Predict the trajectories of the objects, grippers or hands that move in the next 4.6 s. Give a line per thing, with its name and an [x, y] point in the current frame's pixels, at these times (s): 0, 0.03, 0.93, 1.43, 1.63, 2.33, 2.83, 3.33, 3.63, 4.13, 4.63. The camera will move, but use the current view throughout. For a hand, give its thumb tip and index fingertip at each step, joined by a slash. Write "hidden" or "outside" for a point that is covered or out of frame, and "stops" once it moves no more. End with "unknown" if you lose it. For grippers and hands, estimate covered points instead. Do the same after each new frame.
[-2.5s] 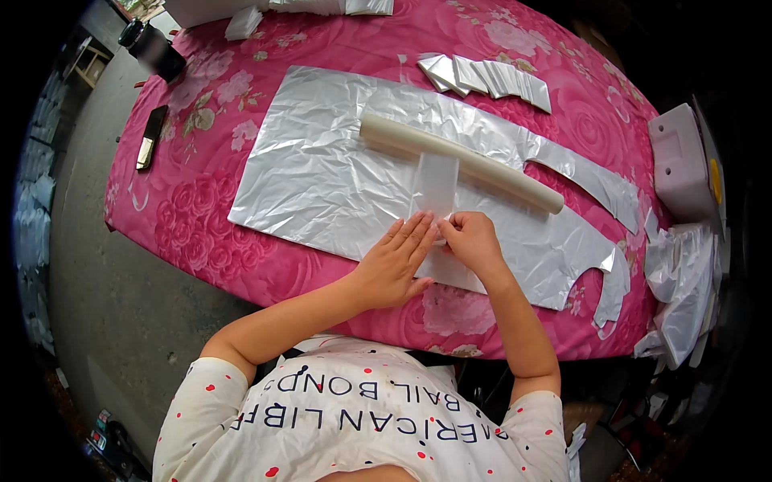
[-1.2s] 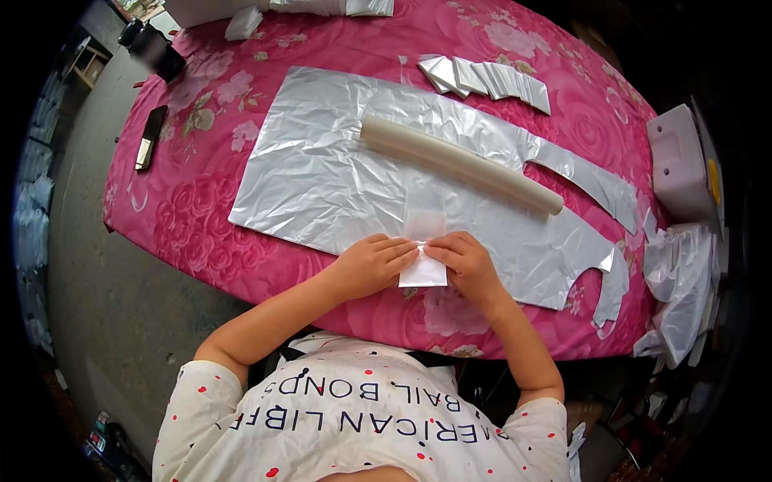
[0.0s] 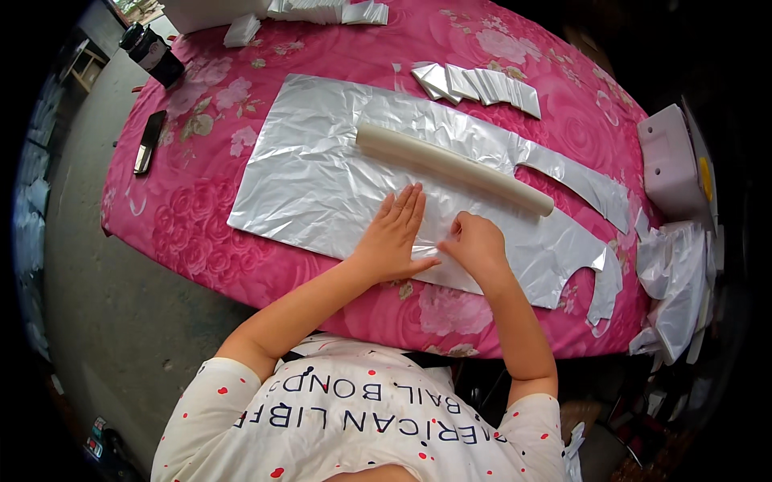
small folded white plastic bag: [427, 239] [428, 239] [273, 320] [436, 154] [533, 103] hidden hidden hidden hidden hidden hidden
bunch of folded white plastic bags: [476, 86] [476, 86] [476, 86] [476, 86] [476, 86] [455, 86] [457, 152] [414, 226] [420, 229] [373, 192] [260, 115]
left hand: [433, 256]/[419, 193] [429, 256]/[416, 194] [284, 321]/[291, 323] [333, 201]/[332, 168] [397, 107]/[389, 101] [454, 81]/[439, 76] [457, 182]/[416, 90] [418, 253]/[401, 188] [407, 243]/[407, 207] [360, 216]/[350, 189] [250, 127]/[256, 126]
right hand: [441, 244]/[454, 233] [444, 244]/[456, 231] [259, 334]/[248, 286] [455, 151]/[453, 145] [540, 103]/[539, 102] [458, 83]/[470, 91] [434, 175]/[471, 124] [398, 243]/[422, 192] [408, 244]/[407, 221] [377, 209]/[375, 196] [349, 214]/[345, 196]

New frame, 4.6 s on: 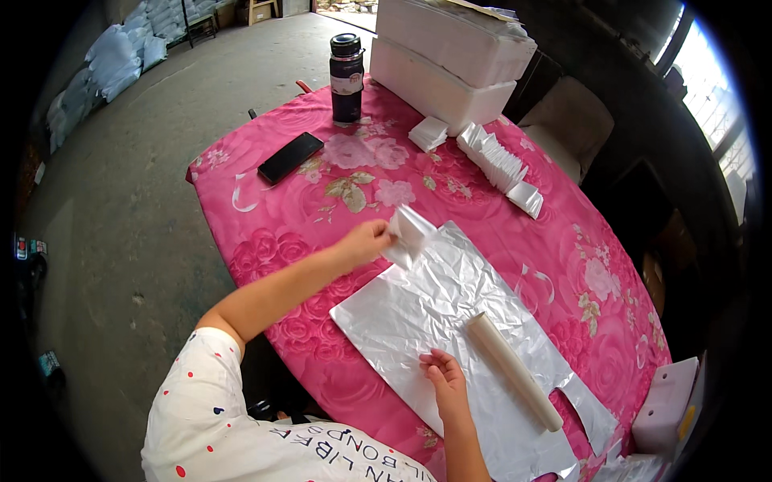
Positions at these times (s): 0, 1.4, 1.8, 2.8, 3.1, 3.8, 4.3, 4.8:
cream plastic tube: [516, 372] [516, 372] [513, 379] [494, 420] [494, 421] [507, 435] [495, 427] [500, 435]
bunch of folded white plastic bags: [408, 236] [404, 146] stops
thin translucent plastic bag with handles: [463, 352] [463, 352] [463, 352] [472, 359] [480, 361] [490, 396] [480, 359] [499, 381]
left hand: [391, 237]/[394, 237] [427, 248]/[432, 220] [448, 408]/[467, 387] [481, 446]/[506, 421] [483, 452]/[505, 428] [472, 400]/[464, 401] [413, 297]/[427, 278] [487, 426]/[508, 409]
right hand: [427, 367]/[430, 350] [494, 390]/[511, 374] [504, 424]/[526, 413] [560, 481]/[565, 479] [561, 481]/[563, 481] [460, 465]/[479, 461] [443, 466]/[447, 474] [448, 471]/[450, 479]

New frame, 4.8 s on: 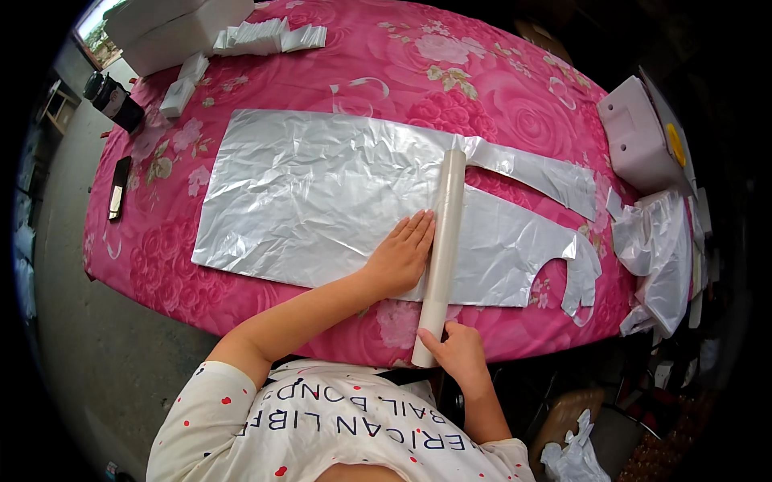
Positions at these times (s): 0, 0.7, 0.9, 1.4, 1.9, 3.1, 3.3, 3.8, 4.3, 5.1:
cream plastic tube: [443, 255] [442, 254] [442, 254] [442, 254] [439, 254] [266, 219] [243, 215] [255, 210] [292, 190] [307, 208]
thin translucent plastic bag with handles: [388, 202] [391, 195] [391, 193] [377, 189] [363, 191] [283, 189] [264, 185] [280, 163] [309, 143] [333, 152]
left hand: [425, 255]/[432, 223] [424, 257]/[430, 225] [426, 257]/[431, 224] [430, 261]/[436, 224] [418, 169]/[420, 153] [259, 297]/[228, 265] [250, 294]/[202, 260] [215, 303]/[279, 291] [307, 311]/[306, 286] [279, 307]/[309, 280]
right hand: [422, 328]/[441, 334] [518, 153]/[511, 146] [583, 159]/[577, 145] [262, 207]/[261, 178] [429, 260]/[441, 219] [254, 224]/[243, 188] [225, 199]/[232, 157] [230, 207]/[235, 186] [264, 220]/[276, 193] [279, 294]/[283, 260]

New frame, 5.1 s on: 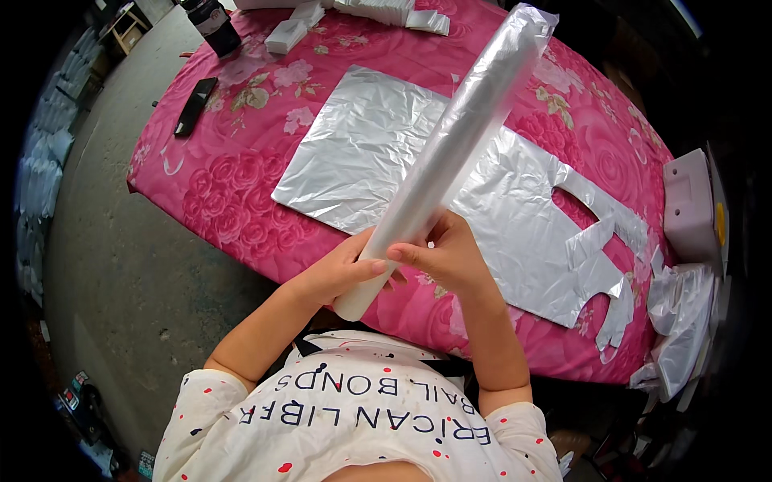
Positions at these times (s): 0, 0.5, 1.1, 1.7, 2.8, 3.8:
cream plastic tube: [431, 178] [434, 202] [430, 229] [392, 248] [372, 292] [454, 220]
thin translucent plastic bag with handles: [458, 135] [462, 165] [467, 192] [434, 211] [419, 254] [473, 209]
left hand: [390, 264]/[408, 248] [406, 281]/[399, 243] [370, 312]/[399, 290] [375, 272]/[379, 279] [347, 323]/[363, 326] [447, 260]/[471, 227]
right hand: [388, 252]/[393, 221] [443, 170]/[435, 160] [493, 159]/[481, 160] [449, 188]/[446, 185] [486, 187]/[488, 194] [511, 148]/[514, 154]

